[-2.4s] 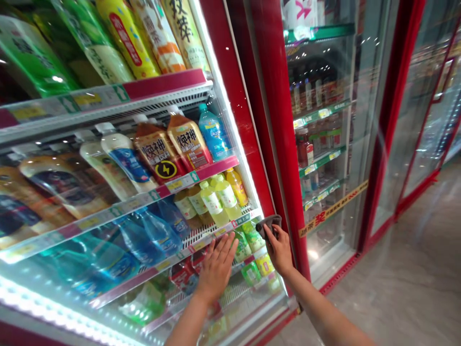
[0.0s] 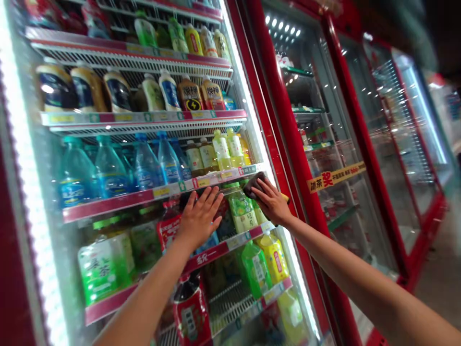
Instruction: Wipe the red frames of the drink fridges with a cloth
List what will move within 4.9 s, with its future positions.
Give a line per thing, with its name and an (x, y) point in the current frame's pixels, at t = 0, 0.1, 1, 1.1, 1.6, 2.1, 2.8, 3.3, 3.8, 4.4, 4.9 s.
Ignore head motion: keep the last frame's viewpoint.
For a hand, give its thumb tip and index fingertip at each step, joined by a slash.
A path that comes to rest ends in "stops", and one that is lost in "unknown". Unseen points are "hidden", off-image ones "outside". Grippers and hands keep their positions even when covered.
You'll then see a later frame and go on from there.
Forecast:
dark grey and yellow cloth: (259, 187) (268, 180) (231, 195) (236, 186) (212, 188) (182, 187) (156, 201) (151, 220) (90, 220) (48, 256) (9, 216)
left hand: (222, 218)/(224, 195) (221, 219)/(223, 196) (155, 258)/(151, 232) (156, 259)/(151, 232) (155, 262)/(150, 237) (138, 269)/(135, 244) (135, 267)/(133, 246) (80, 339)/(75, 309) (94, 341)/(82, 312) outside/(81, 317) (94, 345)/(79, 318)
right hand: (261, 198)/(253, 186) (262, 185)/(257, 172) (227, 207)/(218, 194) (228, 194)/(222, 180) (204, 196)/(191, 186) (174, 200)/(157, 194) (140, 216)/(120, 213) (134, 238)/(111, 234) (57, 240)/(17, 239) outside outside

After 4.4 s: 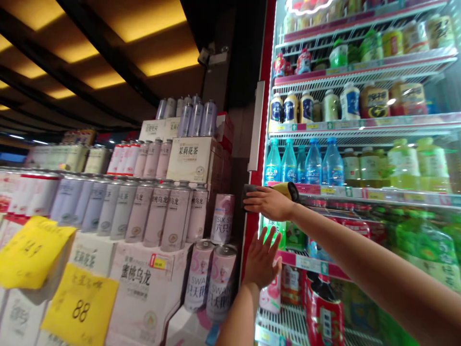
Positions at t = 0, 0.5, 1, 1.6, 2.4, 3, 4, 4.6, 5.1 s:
dark grey and yellow cloth: (272, 193) (274, 165) (275, 178) (283, 198) (305, 202) (363, 213) (456, 210) outside outside
left hand: (277, 257)/(281, 236) (278, 258)/(280, 236) (276, 256)/(280, 235) (279, 256)/(281, 235) (277, 253)/(282, 232) (278, 246)/(285, 227) (357, 232)/(364, 208) (362, 232)/(366, 206) (363, 232)/(375, 209)
right hand: (255, 209)/(244, 209) (263, 168)/(248, 162) (264, 190)/(250, 189) (268, 214)/(256, 209) (293, 215)/(279, 204) (339, 224)/(322, 210) (430, 214)/(423, 189) outside/(455, 195) outside

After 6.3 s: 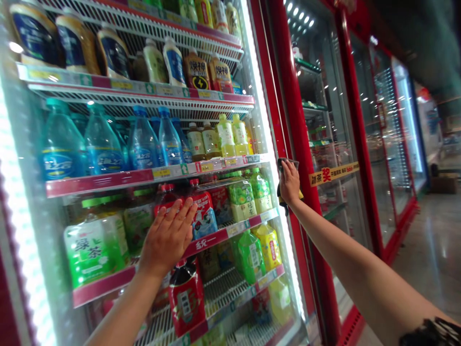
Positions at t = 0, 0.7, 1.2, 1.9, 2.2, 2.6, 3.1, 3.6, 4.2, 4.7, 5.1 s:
dark grey and yellow cloth: (287, 179) (260, 202) (245, 203) (246, 196) (222, 209) (213, 201) (178, 204) (156, 211) (128, 228) (87, 233) (47, 230)
left hand: (191, 227)/(197, 206) (190, 228)/(196, 208) (188, 230)/(195, 209) (187, 233)/(192, 209) (186, 229)/(166, 206) (130, 285)/(117, 258) (120, 296)/(108, 270) (120, 302)/(114, 272) (102, 345)/(80, 316) outside/(59, 340) outside/(63, 342)
right hand: (283, 174)/(281, 163) (254, 208)/(245, 198) (237, 214)/(225, 202) (236, 205)/(224, 193) (209, 222)/(194, 210) (194, 208)/(183, 191) (158, 215)/(142, 198) (134, 223)/(112, 208) (97, 244)/(68, 228) (61, 250)/(10, 239) outside

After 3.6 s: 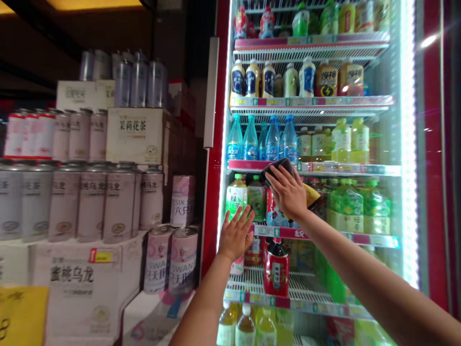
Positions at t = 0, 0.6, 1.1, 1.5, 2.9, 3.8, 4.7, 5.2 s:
dark grey and yellow cloth: (288, 183) (270, 188) (253, 183) (237, 176) (256, 213) (299, 221) (354, 219) (374, 219)
left hand: (252, 231)/(254, 212) (242, 249)/(241, 226) (231, 257)/(229, 233) (231, 260)/(229, 235) (232, 258)/(229, 234) (234, 251)/(231, 230) (290, 229)/(295, 208) (308, 228)/(317, 206)
right hand: (272, 187)/(265, 173) (253, 192)/(245, 178) (240, 188)/(230, 175) (222, 184)/(210, 177) (244, 226)/(229, 217) (286, 226)/(274, 212) (335, 219)/(331, 201) (357, 221)/(354, 200)

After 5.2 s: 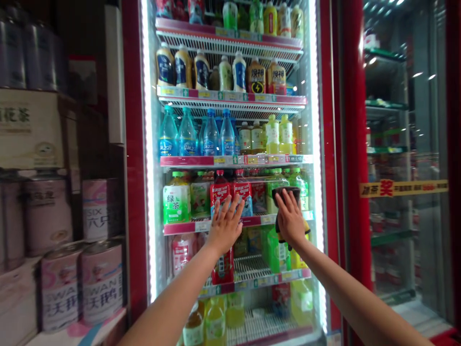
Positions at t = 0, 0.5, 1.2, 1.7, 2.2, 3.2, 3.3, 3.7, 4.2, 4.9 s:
dark grey and yellow cloth: (289, 207) (305, 209) (322, 195) (330, 197) (331, 191) (319, 208) (306, 210) (308, 210) (299, 212) (272, 234)
left hand: (241, 222)/(245, 202) (258, 225)/(264, 205) (273, 227)/(281, 206) (274, 228)/(281, 206) unknown
right hand: (280, 209)/(274, 193) (297, 209)/(295, 191) (315, 192)/(318, 176) (326, 195)/(327, 180) (325, 188)/(327, 173) (312, 205)/(314, 189) (299, 212)/(295, 197) (300, 209)/(301, 194) (292, 214)/(289, 197) (265, 242)/(252, 231)

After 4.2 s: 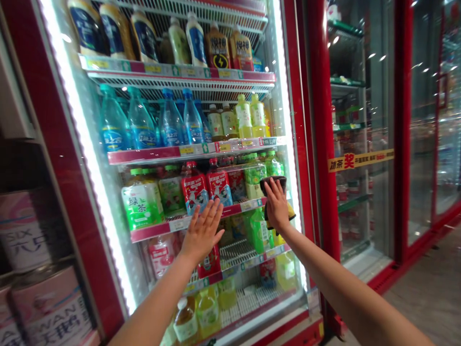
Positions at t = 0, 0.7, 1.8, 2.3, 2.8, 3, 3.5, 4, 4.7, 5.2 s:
dark grey and yellow cloth: (275, 196) (251, 222) (232, 225) (215, 230) (207, 233) (171, 230) (142, 251) (121, 273) (127, 268) (128, 315)
left hand: (225, 229)/(224, 207) (219, 235)/(220, 212) (240, 235)/(245, 219) (227, 239)/(229, 221) (216, 243)/(220, 227) (188, 233)/(180, 215) (161, 248)/(147, 232) (133, 265)/(113, 252) (138, 260)/(112, 251) (138, 295)/(102, 301)
right hand: (269, 199)/(265, 183) (246, 230)/(231, 222) (259, 212)/(252, 205) (241, 217)/(238, 202) (241, 220)/(238, 203) (241, 220)/(238, 203) (242, 221)/(239, 203) (204, 251)/(182, 251) (192, 252)/(169, 252) (193, 252)/(170, 251)

